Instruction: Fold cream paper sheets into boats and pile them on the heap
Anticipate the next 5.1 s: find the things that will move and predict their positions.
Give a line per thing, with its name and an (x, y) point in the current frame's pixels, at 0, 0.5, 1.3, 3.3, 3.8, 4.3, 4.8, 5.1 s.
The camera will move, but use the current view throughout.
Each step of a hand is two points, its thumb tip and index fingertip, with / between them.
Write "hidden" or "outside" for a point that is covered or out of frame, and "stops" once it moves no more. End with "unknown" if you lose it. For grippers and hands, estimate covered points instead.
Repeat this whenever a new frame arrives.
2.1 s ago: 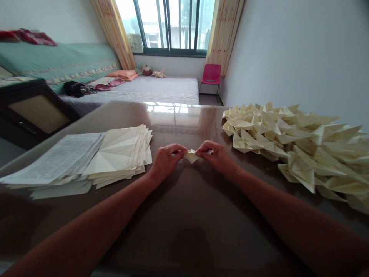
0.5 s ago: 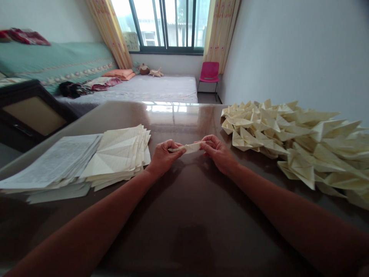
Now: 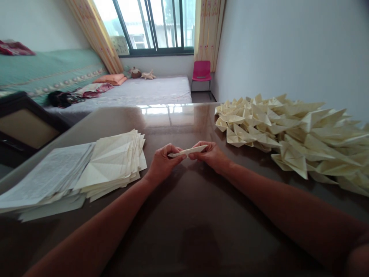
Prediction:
cream paper boat: (189, 152) (185, 150) (185, 155) (265, 153) (258, 153) stops
cream paper sheet: (108, 158) (108, 158) (108, 158) (108, 158) (106, 163) (103, 162) (188, 178) (189, 177)
left hand: (186, 155)/(179, 157) (183, 154)/(176, 156) (179, 159)/(179, 160) (118, 155)/(119, 149) (98, 192)/(106, 166) (89, 165)/(98, 165) (150, 197)/(149, 167) (117, 180)/(119, 154)
right hand: (190, 156)/(193, 153) (193, 150)/(193, 151) (195, 152)/(197, 152) (268, 157)/(265, 157) (216, 195)/(214, 196) (210, 198)/(208, 198) (207, 192)/(196, 191) (205, 193)/(198, 191)

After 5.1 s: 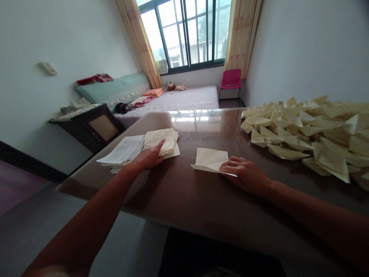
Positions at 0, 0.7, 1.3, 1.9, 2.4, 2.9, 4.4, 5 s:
cream paper sheet: (212, 162) (218, 168) (219, 153) (217, 155) (216, 153) (218, 151) (220, 158) (220, 158)
left hand: (161, 158)/(162, 142) (181, 175)/(189, 154) (209, 154)/(207, 143) (206, 158)/(211, 154) (213, 168)/(222, 162) (215, 170)/(223, 163) (207, 159)/(211, 159) (205, 166)/(213, 169)
right hand: (225, 175)/(220, 174) (234, 174)/(224, 170) (227, 156)/(228, 153) (227, 152)/(224, 151) (227, 152)/(224, 151) (221, 178)/(221, 161) (230, 166)/(228, 167) (228, 161)/(228, 165)

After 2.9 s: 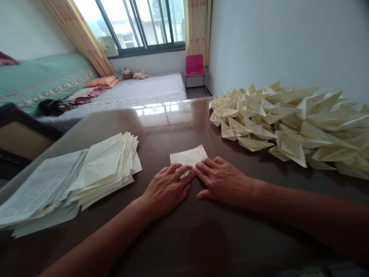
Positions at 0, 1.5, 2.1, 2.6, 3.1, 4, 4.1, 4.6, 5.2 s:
cream paper sheet: (189, 159) (192, 169) stops
left hand: (189, 186)/(197, 173) (177, 174)/(183, 171) (175, 186)/(186, 185) (175, 185)/(183, 181) (180, 180)/(186, 167) (190, 198)/(195, 173) (191, 198)/(195, 173) (191, 198)/(194, 176) (182, 194)/(188, 181)
right hand: (197, 196)/(195, 171) (205, 178)/(203, 178) (202, 174)/(203, 176) (200, 160)/(203, 161) (199, 161)/(204, 162) (200, 159)/(202, 159) (200, 158)/(201, 157) (190, 213)/(180, 174) (203, 203)/(201, 169)

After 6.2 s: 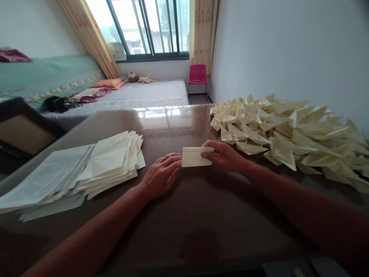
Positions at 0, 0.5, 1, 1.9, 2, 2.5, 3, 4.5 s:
cream paper sheet: (197, 157) (201, 166) (196, 169) (195, 168) (194, 167) (193, 163) (193, 161) (191, 160)
left hand: (177, 171)/(186, 164) (184, 175)/(192, 168) (186, 176)/(193, 171) (187, 174)/(191, 169) (186, 172)/(190, 168) (184, 179)/(193, 174) (182, 179)/(190, 174) (187, 180)/(195, 174)
right hand: (203, 155)/(203, 155) (200, 154)/(196, 144) (201, 187)/(193, 172) (197, 191)/(194, 169) (197, 186)/(192, 167) (201, 181)/(202, 180) (201, 166)/(209, 170) (200, 171)/(196, 168)

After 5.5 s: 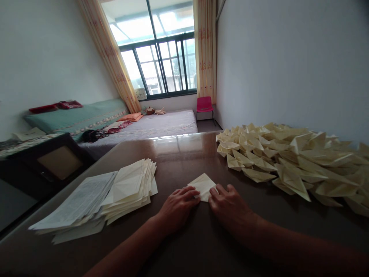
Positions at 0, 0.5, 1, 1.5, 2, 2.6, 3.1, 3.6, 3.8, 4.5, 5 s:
cream paper sheet: (203, 187) (200, 186) (199, 192) (202, 198) (202, 195) stops
left hand: (193, 206)/(203, 203) (195, 206)/(204, 202) (190, 203)/(197, 199) (205, 219)/(206, 217) (199, 206)/(201, 192) (198, 206)/(197, 200) (197, 205)/(196, 199) (208, 228)/(208, 198) (208, 227)/(210, 198) (204, 229)/(208, 199) (198, 215)/(206, 204)
right hand: (216, 204)/(212, 204) (211, 197)/(209, 198) (212, 187)/(208, 188) (214, 199)/(207, 202) (209, 202)/(211, 203) (206, 202)/(211, 200) (206, 202)/(212, 200) (209, 200)/(212, 200) (215, 195)/(208, 199) (223, 212)/(217, 210) (213, 211)/(209, 207)

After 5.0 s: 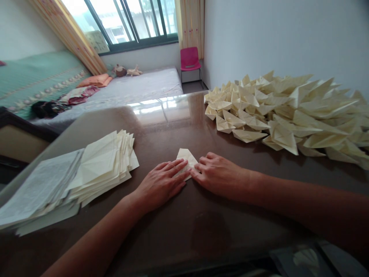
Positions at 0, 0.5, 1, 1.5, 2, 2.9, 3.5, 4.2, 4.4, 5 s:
left hand: (184, 184)/(192, 172) (175, 167)/(182, 161) (183, 175)/(190, 160) (185, 177)/(189, 162) (184, 179)/(185, 168) (184, 177)/(186, 168) (179, 163)/(181, 164) (179, 163)/(182, 159) (180, 165)/(186, 157) (173, 171)/(180, 166)
right hand: (200, 178)/(196, 175) (195, 172)/(195, 172) (196, 162)/(192, 160) (206, 165)/(202, 167) (202, 173)/(199, 167) (199, 169)/(201, 170) (199, 159)/(203, 160) (197, 159)/(198, 159) (197, 157)/(198, 158) (211, 171)/(209, 172)

